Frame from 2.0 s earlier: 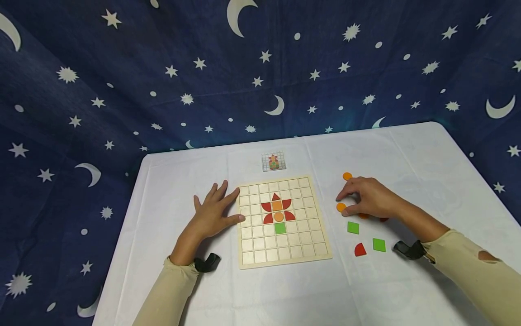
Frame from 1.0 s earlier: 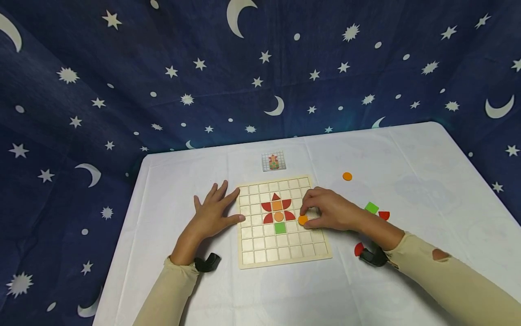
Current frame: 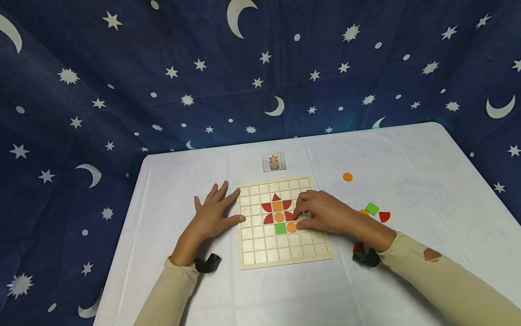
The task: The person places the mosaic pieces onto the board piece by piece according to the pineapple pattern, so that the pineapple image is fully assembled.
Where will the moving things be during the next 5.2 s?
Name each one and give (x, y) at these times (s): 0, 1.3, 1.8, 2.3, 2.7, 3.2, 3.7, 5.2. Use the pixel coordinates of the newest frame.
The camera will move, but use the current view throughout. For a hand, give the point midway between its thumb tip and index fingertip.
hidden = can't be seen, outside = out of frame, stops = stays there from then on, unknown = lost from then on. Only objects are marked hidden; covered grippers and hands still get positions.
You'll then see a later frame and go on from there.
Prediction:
orange circle tile: (348, 177) (347, 178) (324, 188) (287, 211) (270, 228) stops
right hand: (298, 225) (345, 181) (322, 191) (287, 214) (271, 231) (270, 233) (270, 232) (372, 218)

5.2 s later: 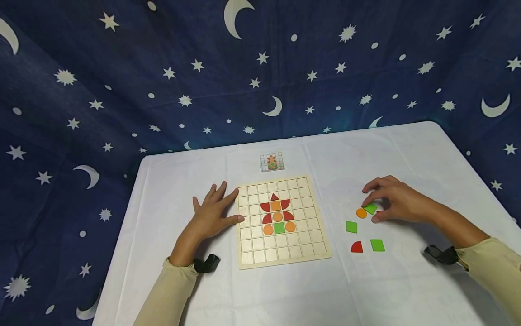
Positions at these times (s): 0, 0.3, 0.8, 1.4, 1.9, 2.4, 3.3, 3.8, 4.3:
orange circle tile: (361, 214) (362, 213) (347, 209) (291, 231) (280, 241) stops
right hand: (370, 217) (365, 217) (350, 214) (295, 236) (285, 243) (283, 243) (339, 203) (373, 204) (371, 208)

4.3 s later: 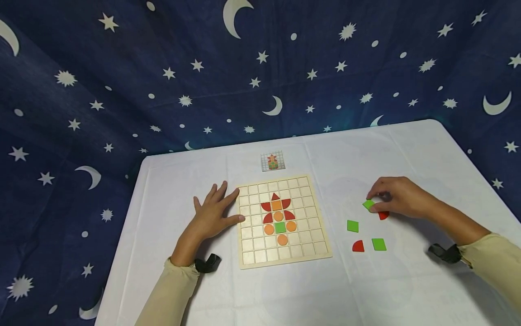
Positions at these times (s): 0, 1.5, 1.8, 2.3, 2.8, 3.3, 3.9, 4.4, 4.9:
green square tile: (369, 206) (296, 236) stops
green square tile: (353, 226) (353, 226) (353, 226) (353, 226) (353, 226) (351, 220) (325, 209) (276, 234) (270, 242)
right hand: (372, 207) (299, 241) (297, 243) (298, 240) (337, 219) (351, 223) (328, 211) (279, 233) (272, 241)

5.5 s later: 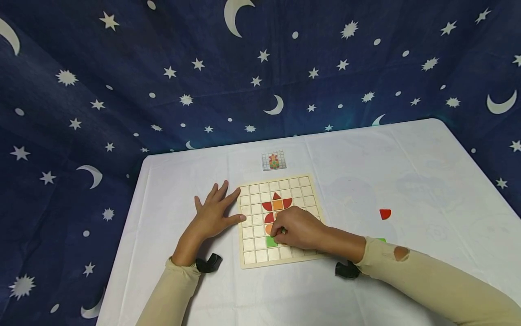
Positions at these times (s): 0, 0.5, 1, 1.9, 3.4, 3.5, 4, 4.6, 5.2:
green square tile: (381, 240) (381, 240) (380, 244) (335, 217) (286, 252) stops
red quarter-circle tile: (385, 214) (385, 214) (385, 214) (385, 214) (385, 214) (385, 214) (385, 213) (384, 213) (373, 208)
right hand: (277, 240) (339, 214) (378, 243) (338, 220) (298, 247) (307, 240) (368, 218) (385, 217) (374, 212)

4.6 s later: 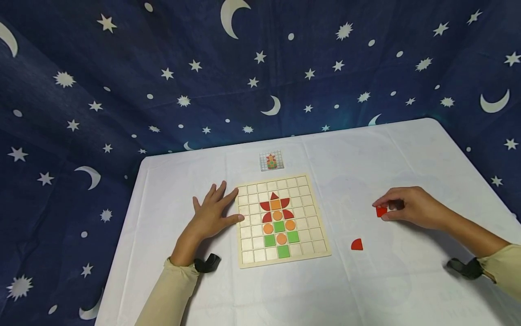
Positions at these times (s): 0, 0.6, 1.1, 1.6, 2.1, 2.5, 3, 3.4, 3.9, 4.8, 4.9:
red quarter-circle tile: (381, 211) (370, 206) (322, 220) (297, 246) (294, 250) (294, 249) (295, 249) (295, 249) (295, 249) hidden hidden
red quarter-circle tile: (357, 244) (357, 244) (357, 244) (357, 244) (357, 244) (357, 244) (357, 244) (349, 233) (325, 218) (270, 254) (270, 254)
right hand: (382, 215) (371, 211) (326, 221) (302, 249) (298, 251) (300, 250) (343, 239) (352, 238) (326, 224) (274, 254) (273, 254)

